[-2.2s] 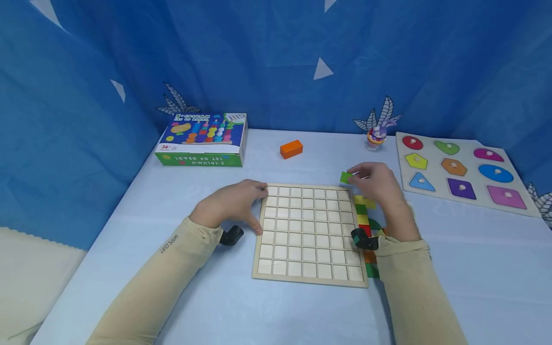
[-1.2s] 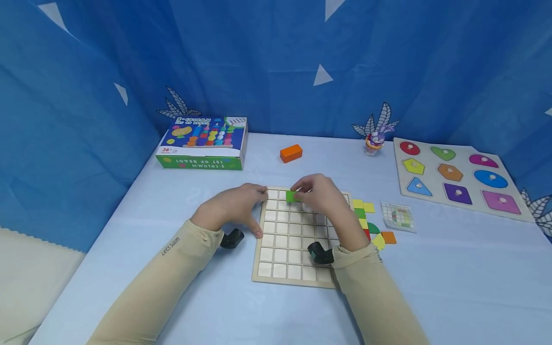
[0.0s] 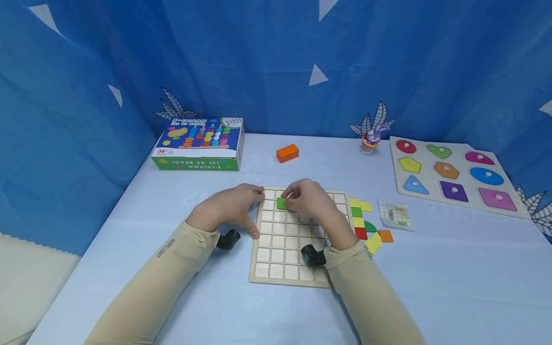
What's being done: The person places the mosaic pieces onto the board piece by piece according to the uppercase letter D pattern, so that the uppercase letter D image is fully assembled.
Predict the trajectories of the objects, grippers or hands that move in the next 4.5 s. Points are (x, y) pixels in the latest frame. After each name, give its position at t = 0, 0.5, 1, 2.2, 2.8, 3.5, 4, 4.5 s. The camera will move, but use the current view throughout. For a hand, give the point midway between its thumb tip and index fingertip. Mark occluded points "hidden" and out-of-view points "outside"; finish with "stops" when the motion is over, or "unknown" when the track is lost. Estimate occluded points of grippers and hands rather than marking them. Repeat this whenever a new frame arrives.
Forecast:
right hand: (283, 202) (281, 203) (280, 207) (298, 194) (336, 191) (356, 213) (362, 205) (364, 207)

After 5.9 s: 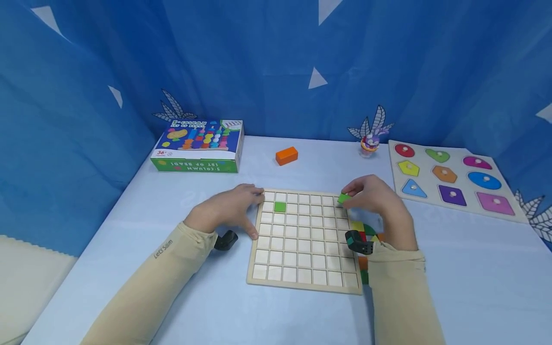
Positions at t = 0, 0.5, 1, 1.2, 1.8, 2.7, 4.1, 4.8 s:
green square tile: (343, 199) (319, 202) (297, 205) (295, 207) stops
right hand: (344, 201) (319, 206) (296, 208) (293, 210) (292, 210) (291, 211) (295, 209) (335, 193)

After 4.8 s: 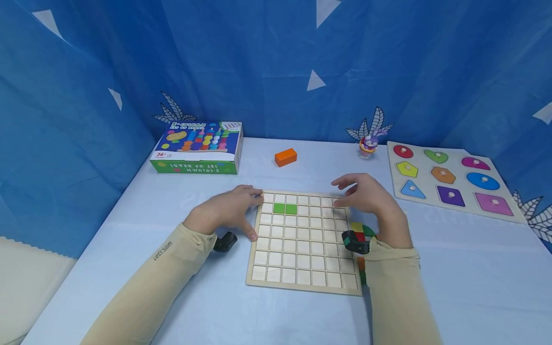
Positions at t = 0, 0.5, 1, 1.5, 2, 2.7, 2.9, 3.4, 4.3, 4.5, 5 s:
yellow square tile: (358, 200) (358, 200) (358, 201) (356, 201) (351, 196) (317, 204) (308, 208) (303, 209) stops
right hand: (334, 194) (357, 202) (357, 204) (356, 203) (351, 199) (315, 208) (307, 212) (301, 213) (299, 213) (303, 215) (331, 219)

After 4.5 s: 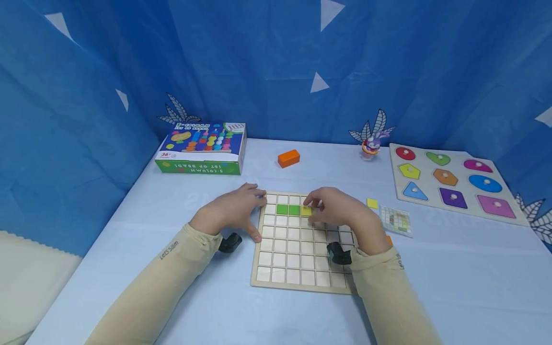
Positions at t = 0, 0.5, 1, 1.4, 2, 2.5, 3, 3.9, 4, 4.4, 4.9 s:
yellow square tile: (360, 227) (360, 227) (360, 227) (360, 227) (360, 228) (360, 227) (360, 228) (349, 221) (343, 222) (310, 221) (284, 220)
right hand: (306, 215) (334, 220) (365, 223) (368, 227) (362, 231) (363, 231) (363, 230) (348, 222) (342, 221) (310, 221) (284, 220)

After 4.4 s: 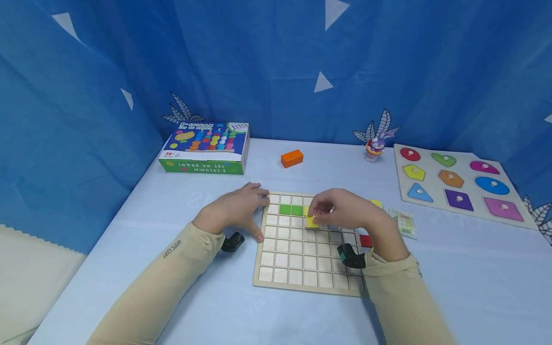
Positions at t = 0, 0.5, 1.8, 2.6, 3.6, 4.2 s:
yellow square tile: (312, 221) (287, 220) stops
right hand: (313, 221) (286, 221) (287, 223) (315, 204) (366, 203) (374, 205)

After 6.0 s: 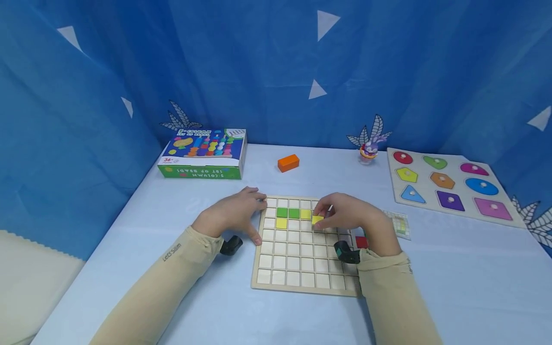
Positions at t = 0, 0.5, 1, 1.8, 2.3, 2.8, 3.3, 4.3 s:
yellow square tile: (317, 220) (293, 232) (282, 233) stops
right hand: (315, 224) (290, 238) (278, 240) (278, 240) (278, 239) (306, 240) (355, 258) (371, 265)

